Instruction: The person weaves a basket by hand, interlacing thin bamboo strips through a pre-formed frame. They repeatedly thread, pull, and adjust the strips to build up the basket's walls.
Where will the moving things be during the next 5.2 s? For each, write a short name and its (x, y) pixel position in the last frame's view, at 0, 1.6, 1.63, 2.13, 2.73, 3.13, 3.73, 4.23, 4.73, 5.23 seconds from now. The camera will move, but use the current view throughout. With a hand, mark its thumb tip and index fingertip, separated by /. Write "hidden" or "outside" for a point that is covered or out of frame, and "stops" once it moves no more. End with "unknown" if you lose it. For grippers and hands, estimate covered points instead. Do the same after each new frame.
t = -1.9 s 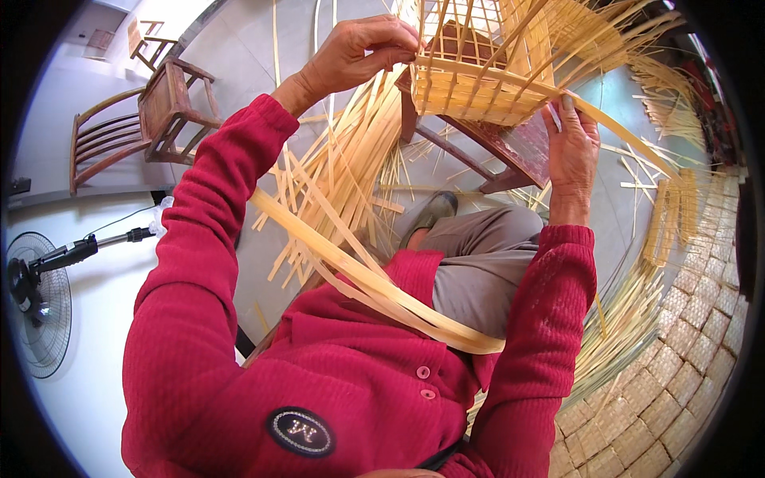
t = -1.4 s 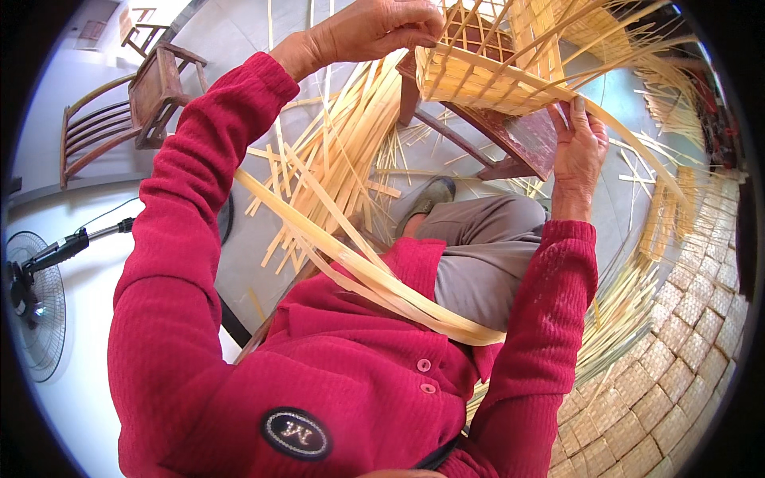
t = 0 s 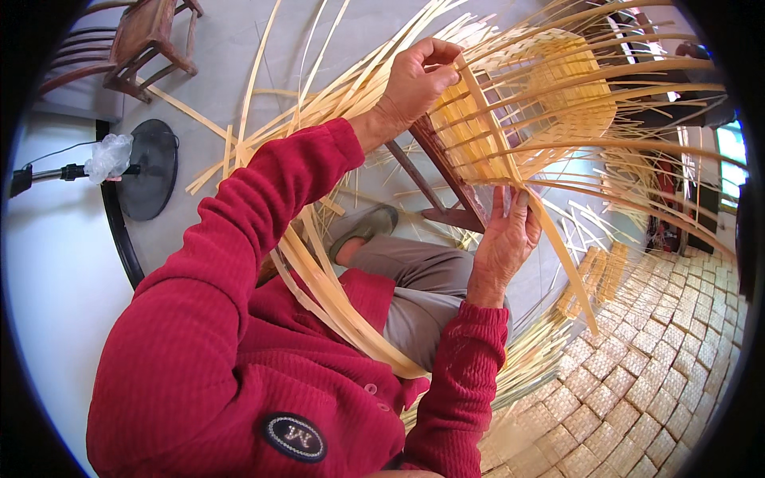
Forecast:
woven bamboo basket: (526, 108) (530, 130) (533, 133) (517, 145) (505, 144) (497, 147) (512, 118) (511, 113) (505, 115) (503, 111)
long bamboo strip: (524, 191) (537, 193) (539, 196) (547, 204) (545, 212) (547, 229) (546, 245) (553, 248) (560, 238) (559, 246)
left hand: (453, 72)/(462, 55) (506, 110)/(518, 92) (509, 121)/(522, 105) (524, 141)/(528, 132) (519, 157)/(521, 144) (523, 163)/(518, 153) (514, 162)/(528, 146) (524, 174)/(565, 159) (525, 169)/(526, 159) (512, 158)/(516, 150)
right hand: (525, 197)/(526, 186) (532, 184)/(532, 178) (533, 183)/(533, 178) (530, 178)/(529, 168) (533, 185)/(532, 172) (537, 186)/(530, 171) (530, 192)/(524, 180) (533, 186)/(523, 173) (537, 182)/(525, 170) (526, 181)/(529, 176)

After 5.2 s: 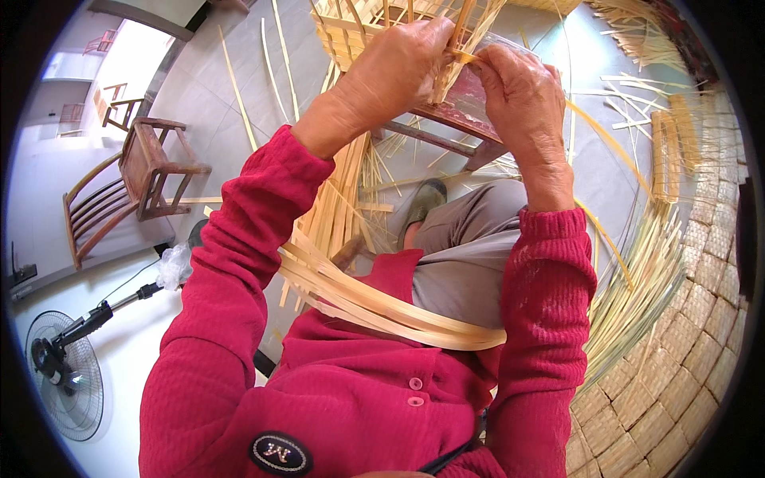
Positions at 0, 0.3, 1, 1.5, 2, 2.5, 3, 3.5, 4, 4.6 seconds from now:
woven bamboo basket: (394, 24) (399, 31) (409, 46) (385, 31) (398, 18) (411, 58) (459, 43) (459, 37) (476, 36) (473, 45)
long bamboo strip: (574, 108) (567, 98) (545, 72) (545, 149) (547, 218) (526, 118) (501, 53) (528, 169) (558, 205) (599, 201)
green and orange handled scissors: hidden hidden hidden hidden hidden hidden (488, 312) (482, 302) (477, 293) hidden
left hand: (448, 55)/(442, 44) (431, 62)/(427, 53) (407, 66)/(410, 54) (416, 68)/(414, 53) (396, 69)/(418, 43) (443, 47)/(455, 32) (422, 44)/(431, 25) (451, 81)/(472, 76) (468, 90)/(489, 91) (496, 118)/(525, 110)
right hand: (479, 64)/(480, 58) (463, 64)/(472, 62) (441, 63)/(444, 49) (448, 88)/(456, 89) (465, 137)/(461, 115) (642, 262)/(664, 254) (495, 326)/(495, 324) (482, 310)/(485, 312) (478, 304)/(474, 310) (486, 321)/(479, 330)

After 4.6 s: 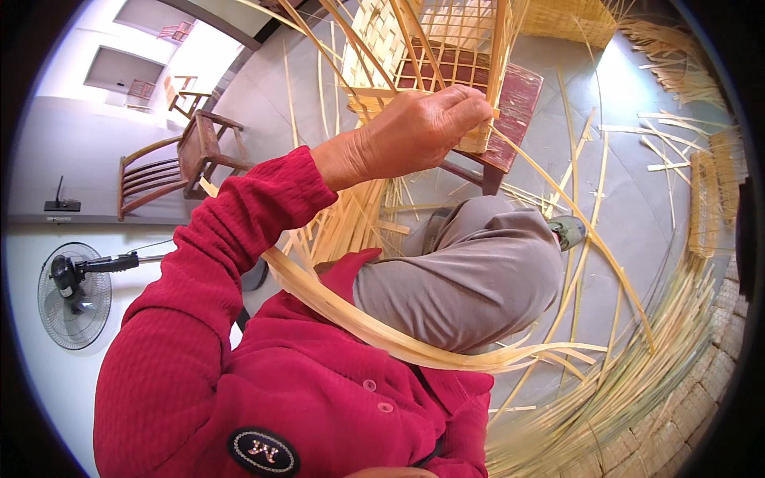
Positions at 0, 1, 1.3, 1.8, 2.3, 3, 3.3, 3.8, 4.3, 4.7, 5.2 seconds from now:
woven bamboo basket: (430, 60) (420, 34) (426, 46) (435, 42) (447, 44) (449, 48) (439, 51) (437, 93) (429, 70) (411, 67) (410, 82)
long bamboo strip: (580, 217) (564, 217) (520, 181) (530, 186) (534, 196) (525, 204) (507, 197) (518, 192) (601, 198) (572, 146) (527, 103)
green and orange handled scissors: hidden (623, 226) (522, 174) (502, 167) (498, 160) (520, 182) (557, 279) (518, 313) hidden hidden hidden
left hand: (463, 129)/(486, 117) (470, 126)/(490, 110) (467, 114)/(489, 99) (472, 104)/(488, 95) (484, 107)/(493, 96) (485, 101)/(491, 94) (457, 96)/(459, 79) (461, 99)/(456, 99) (454, 107)/(476, 83) (445, 110)/(452, 99) (397, 117)/(404, 109)
right hand: (490, 365)/(481, 374) (622, 213)/(645, 202) (510, 187)/(543, 161) (482, 166)/(512, 154) (480, 152)/(510, 137) (506, 169)/(526, 177) (551, 280)/(569, 276) (585, 282)/(580, 278) (512, 127)/(509, 118) (465, 115)/(484, 116) (416, 111)/(439, 111)

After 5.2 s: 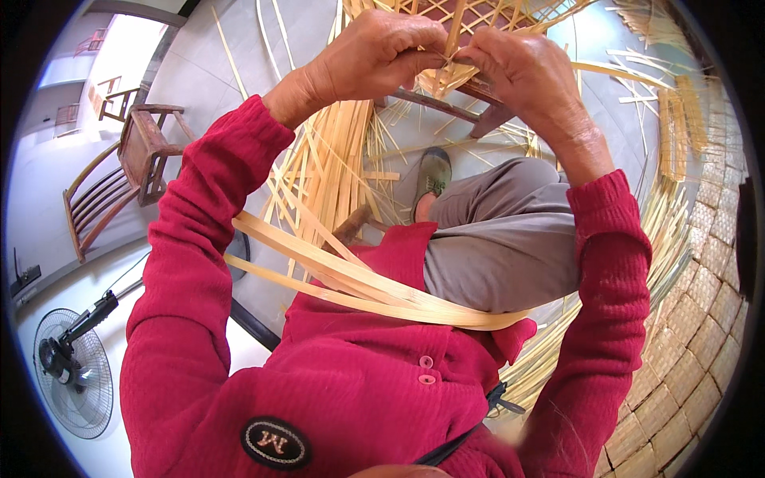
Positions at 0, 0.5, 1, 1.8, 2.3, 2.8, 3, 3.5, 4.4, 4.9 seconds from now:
woven bamboo basket: (454, 24) outside outside outside outside outside outside outside outside outside
long bamboo strip: (586, 67) (542, 14) (544, 108) (544, 179) (557, 33) (496, 3) (482, 6) (461, 12) (534, 23) (543, 75)
left hand: (437, 62)/(447, 54) (419, 44)/(421, 37) (429, 58)/(426, 43) (434, 52)/(432, 39) (435, 54)/(425, 42) (393, 26)/(382, 25) (348, 21)/(351, 18) outside (474, 15)/outside (473, 16)/(474, 3)
right hand: (460, 56)/(479, 56) (470, 52)/(472, 49) (522, 21)/(502, 28) (519, 16)/(504, 10) (583, 37)/(556, 36) (529, 4)/(514, 0) (536, 9)/(524, 21) (529, 19)/(518, 22) (530, 17)/(532, 18) outside

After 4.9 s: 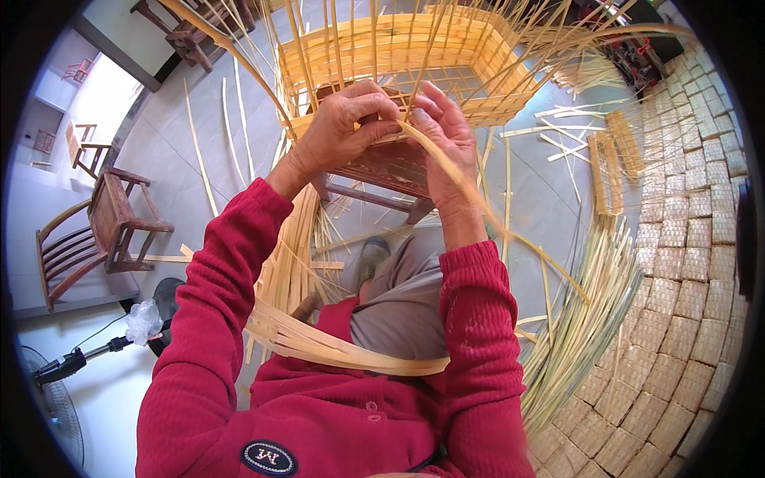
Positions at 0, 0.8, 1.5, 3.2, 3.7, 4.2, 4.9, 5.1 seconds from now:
woven bamboo basket: (400, 72) (411, 75) (373, 93) (367, 84) (371, 83) (377, 98) (438, 132) (377, 100)
long bamboo strip: (454, 173) (452, 116) (407, 133) (441, 114) (437, 106) (432, 107) hidden hidden
bundle of bamboo strips: (341, 353) (341, 353) (341, 353) (341, 353) (341, 353) (341, 353) (341, 353) (313, 349)
left hand: (397, 130)/(397, 119) (404, 108)/(403, 103) (376, 148)/(391, 132) (418, 113)/(422, 107) (411, 107)/(417, 98) (399, 99)/(414, 90) (334, 231)/(341, 210) (253, 342)/(266, 321)
right hand: (425, 107)/(425, 95) (441, 109)/(435, 115) (416, 129)/(410, 133) (469, 108)/(474, 104) (508, 119)/(500, 117) (472, 127)/(475, 103) (481, 157)/(482, 164) (415, 245)/(410, 248)

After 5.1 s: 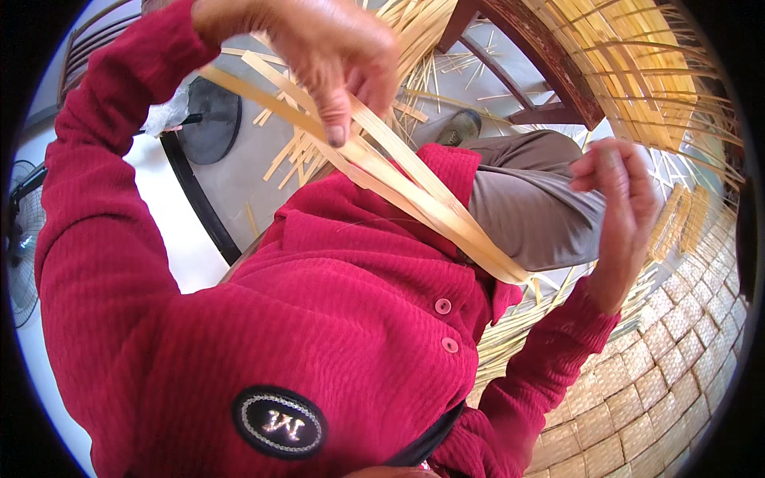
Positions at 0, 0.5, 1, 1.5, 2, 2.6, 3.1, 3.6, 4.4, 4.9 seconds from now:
woven bamboo basket: (622, 66) (622, 66) (622, 66) (622, 66) (622, 66) (622, 66) (639, 13) (655, 25) (657, 42) outside
bundle of bamboo strips: (400, 185) (410, 168) (442, 216) (418, 203) (408, 193) stops
long bamboo strip: hidden (461, 144) (527, 102) (582, 142) (596, 109) (612, 45) (613, 37) (612, 38) (634, 78) (692, 183)
left hand: (347, 138)/(369, 120) (395, 112)/(403, 94) (462, 183)/(496, 174) (424, 251)/(446, 241) unknown
right hand: (608, 147)/(593, 145) (494, 225)/(506, 214) (518, 212)/(516, 209) (607, 223)/(602, 221) (631, 160)/(630, 152) (617, 57)/(615, 56) (617, 41)/(615, 42) (616, 41)/(611, 42) (619, 48)/(617, 50) (659, 321)/(663, 309)

